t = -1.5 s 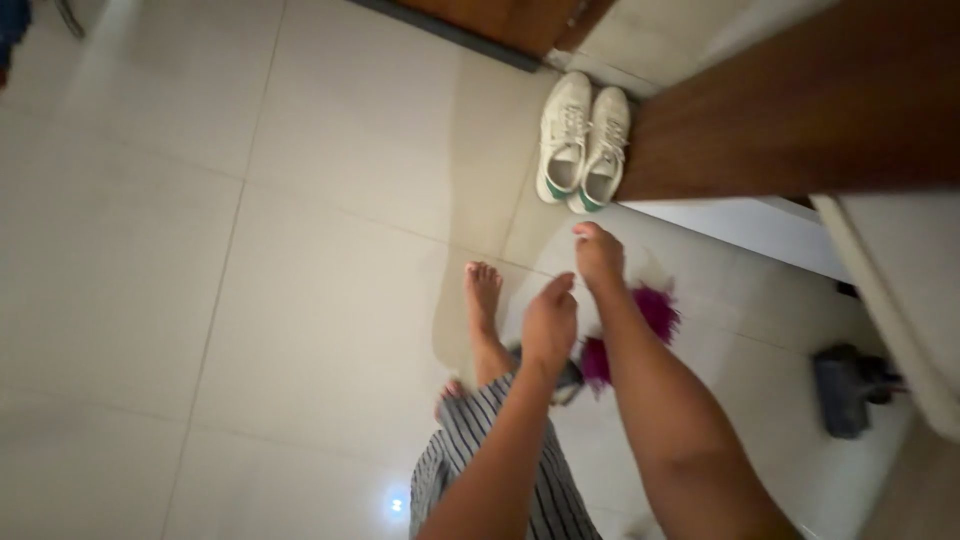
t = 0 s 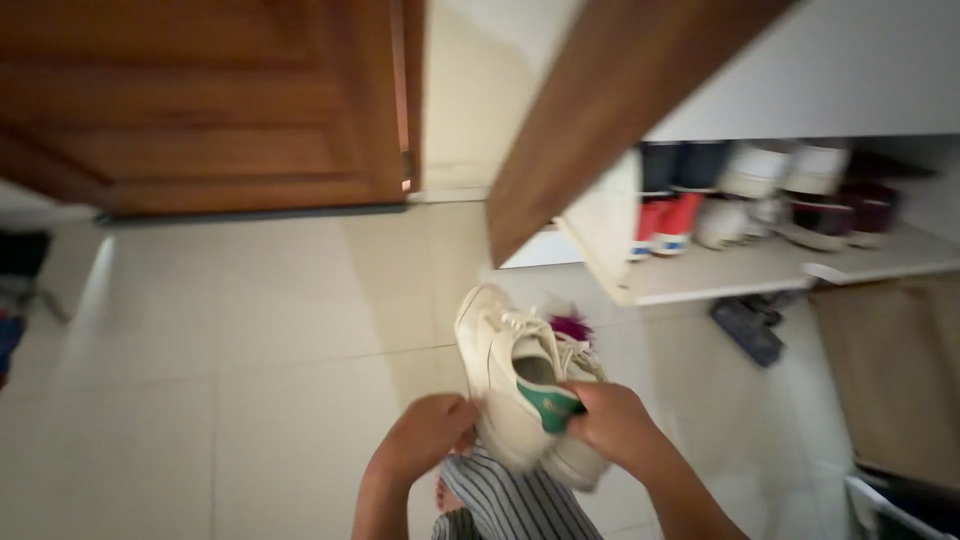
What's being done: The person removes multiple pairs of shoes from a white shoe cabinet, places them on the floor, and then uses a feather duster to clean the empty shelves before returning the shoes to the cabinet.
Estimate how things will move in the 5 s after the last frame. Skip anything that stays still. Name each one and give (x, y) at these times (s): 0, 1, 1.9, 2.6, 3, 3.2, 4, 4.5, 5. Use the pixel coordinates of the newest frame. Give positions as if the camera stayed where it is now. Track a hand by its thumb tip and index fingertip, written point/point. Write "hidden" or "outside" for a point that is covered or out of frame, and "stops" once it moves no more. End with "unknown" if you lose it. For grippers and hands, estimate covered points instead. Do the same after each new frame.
white sneaker with green heel: (510, 375) (902, 214) (841, 189) (827, 185) (841, 175) (830, 169) (797, 188) stops
white sneaker with green heel: (578, 413) outside outside (924, 170) outside outside outside (925, 164) (914, 162)
left hand: (475, 402)/(465, 437) (875, 264)/(845, 287) (896, 204)/(866, 163) (850, 185)/(844, 147) (841, 194)/(852, 149) (835, 201)/(842, 148) (797, 205)/(797, 154) (805, 206)/(793, 155) (812, 207)/(800, 154)
right hand: (567, 428)/(552, 389) outside/(953, 243) (912, 194)/(890, 177) (894, 176)/(937, 156) (888, 184)/(922, 144) (875, 181)/(889, 145) (869, 192)/(889, 174) (864, 180)/(908, 159) (840, 173)/(900, 160)

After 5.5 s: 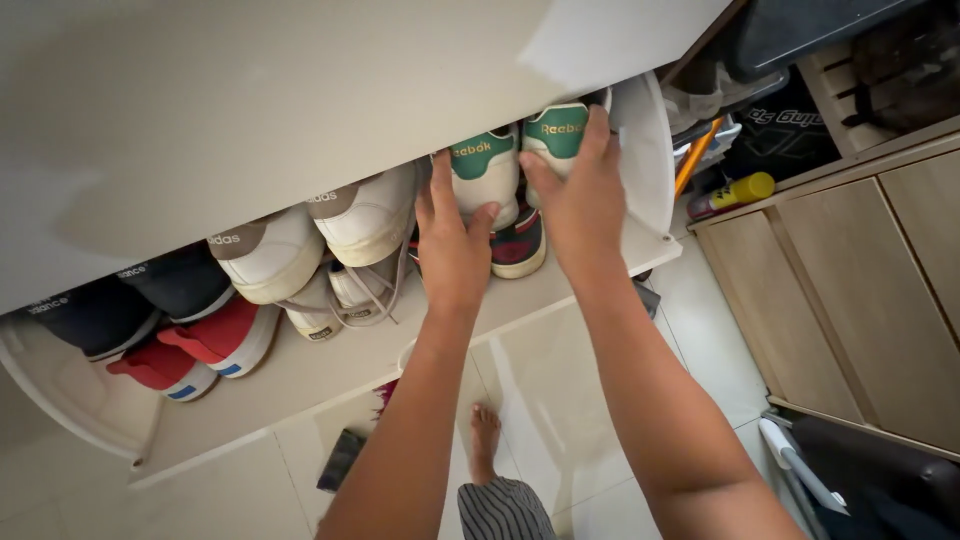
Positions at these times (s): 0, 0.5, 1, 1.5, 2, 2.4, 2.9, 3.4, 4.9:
white tilt-out shoe drawer: (398, 348) (398, 348) (398, 348) (398, 348) (398, 348) (398, 348) (398, 348) (398, 348) (412, 304)
left hand: (493, 206)/(434, 149) (490, 203)/(435, 148) (491, 199)/(436, 151) (492, 200)/(433, 151) (497, 181)/(425, 164) (486, 164)/(424, 147) (496, 162)/(422, 145) (428, 353)/(456, 364) (412, 273)/(431, 286)
right hand: (532, 154)/(602, 101) (530, 157)/(553, 108) (533, 152)/(567, 119) (537, 149)/(566, 116) (507, 163)/(562, 127) (515, 172)/(572, 122) (504, 155)/(576, 112) (513, 149)/(584, 108) (463, 325)/(451, 279)

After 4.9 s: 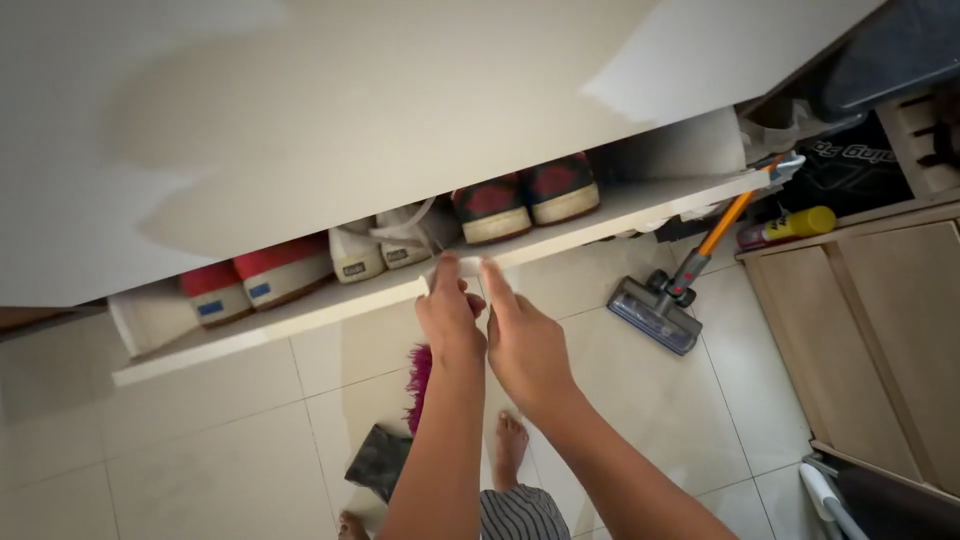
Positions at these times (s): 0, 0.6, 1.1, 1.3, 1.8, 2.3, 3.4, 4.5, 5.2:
white tilt-out shoe drawer: (450, 278) (425, 230) (425, 217) (426, 219) (423, 216) (411, 187) (411, 175) (430, 174) (435, 208)
left hand: (448, 257)/(465, 274) (433, 220)/(453, 237) (426, 204)/(444, 230) (427, 206)/(443, 230) (392, 246)/(409, 262) (359, 362)/(372, 373) (342, 436)/(352, 445) (377, 381)/(391, 382) (427, 354)/(442, 338)
right hand: (495, 314)/(489, 265) (450, 249)/(453, 218) (444, 227)/(447, 208) (442, 219)/(439, 195) (419, 213)/(434, 183) (417, 159)/(444, 135) (414, 136)/(447, 103) (436, 127)/(459, 111) (482, 258)/(483, 231)

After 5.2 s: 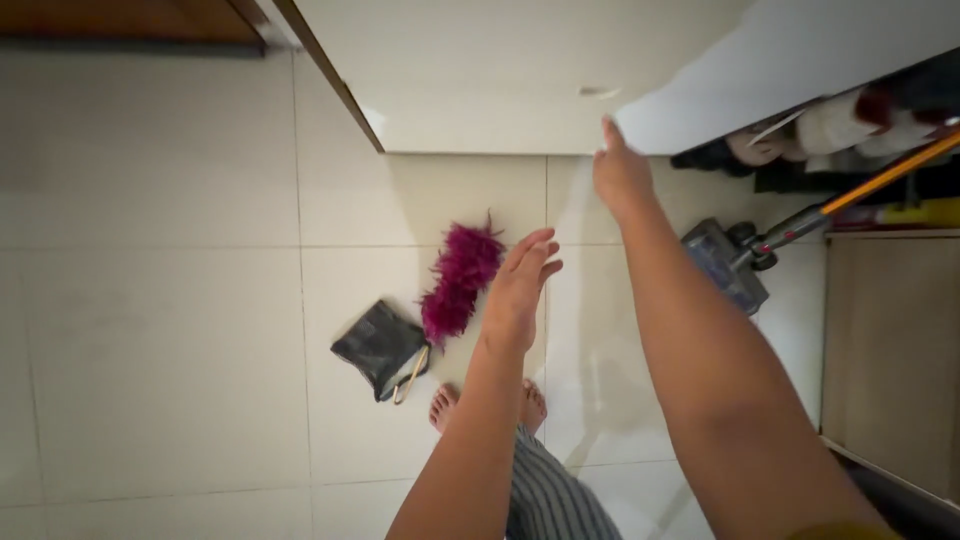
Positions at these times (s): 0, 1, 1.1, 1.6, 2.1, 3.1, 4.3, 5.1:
white tilt-out shoe drawer: (578, 120) (578, 132) (580, 121) (578, 105) (596, 91) (589, 105) (586, 154) (582, 152)
orange canvas sneaker: hidden hidden hidden hidden hidden (757, 12) (737, 44) (720, 50)
left hand: (539, 244)/(552, 231) (507, 262)/(522, 253) (505, 260)/(521, 254) (507, 252)/(524, 247) (512, 142)/(527, 150) (530, 123)/(539, 141) (464, 182)/(468, 187) (460, 181)/(473, 190)
right hand: (600, 151)/(611, 118) (577, 137)/(596, 110) (579, 123)/(599, 93) (578, 124)/(599, 109) (591, 132)/(609, 113) (609, 145)/(607, 124) (721, 44)/(785, 34) (738, 29)/(757, 36)

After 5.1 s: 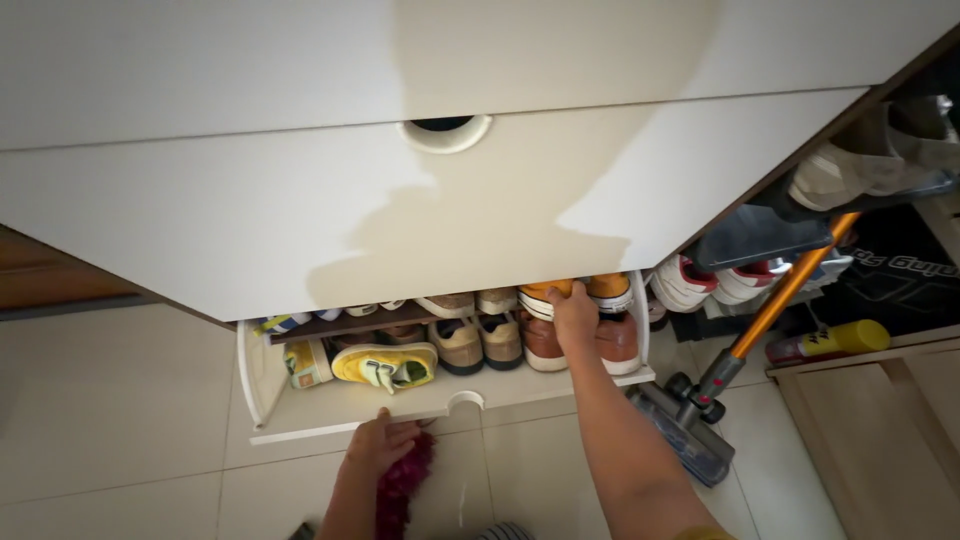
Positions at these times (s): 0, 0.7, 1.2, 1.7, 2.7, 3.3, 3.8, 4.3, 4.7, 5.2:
orange canvas sneaker: (546, 297) (549, 310) (559, 326) (554, 333) (543, 340) (522, 357) (170, 522) (194, 454) (279, 423) (246, 439)
orange canvas sneaker: (609, 289) (609, 289) (609, 289) (590, 299) (587, 303) (573, 331) (266, 498) (236, 428) (317, 395) (303, 440)
left hand: (384, 410)/(398, 413) (516, 337)/(510, 326) (537, 323)/(520, 315) (560, 334)/(537, 325) (545, 352)/(522, 353) (538, 356)/(520, 347) (267, 459)/(251, 434) (250, 422)/(238, 430) (330, 442)/(319, 448) (347, 412)/(349, 412)
right hand: (547, 288)/(569, 284) (550, 303)/(568, 301) (557, 331)/(579, 335) (581, 309)/(605, 298) (582, 299)/(598, 292) (581, 339)/(588, 313) (304, 456)/(316, 420) (268, 415)/(264, 408) (340, 416)/(345, 421) (361, 402)/(353, 400)

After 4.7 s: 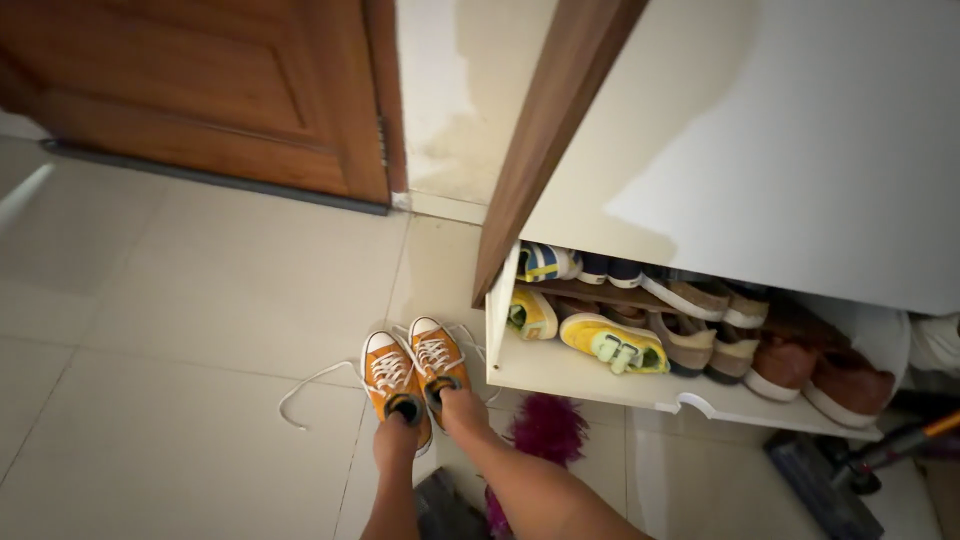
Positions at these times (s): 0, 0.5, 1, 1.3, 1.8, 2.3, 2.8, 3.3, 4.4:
orange canvas sneaker: (393, 387) (409, 399) stops
orange canvas sneaker: (439, 368) (458, 416) stops
brown leather sneaker: (780, 368) (780, 368) (755, 383) (742, 380) outside outside (357, 401) (379, 401) (411, 426)
brown leather sneaker: (847, 387) (847, 387) (812, 394) (818, 397) outside (591, 529) (409, 366) (443, 378) (427, 363)
beige shoe with dark sole: (684, 342) (684, 342) (684, 342) (684, 342) (684, 342) (684, 342) (684, 342) (684, 342) (714, 383)
beige shoe with dark sole: (732, 354) (732, 354) (732, 354) (732, 354) (732, 354) (732, 354) (732, 354) (732, 354) (783, 406)
left hand: (421, 420)/(405, 423) (478, 396)/(475, 396) (706, 368)/(704, 349) (708, 380)/(692, 348) (844, 465)/(802, 433) (509, 486)/(482, 465) (387, 411)/(379, 407) (426, 414)/(421, 419) (721, 389)/(698, 376)
right hand: (446, 396)/(446, 403) (509, 391)/(499, 385) (743, 391)/(759, 379) (744, 395)/(755, 388) (904, 483)/(928, 481) (557, 487)/(580, 460) (427, 399)/(428, 392) (470, 389)/(458, 380) (773, 424)/(786, 417)

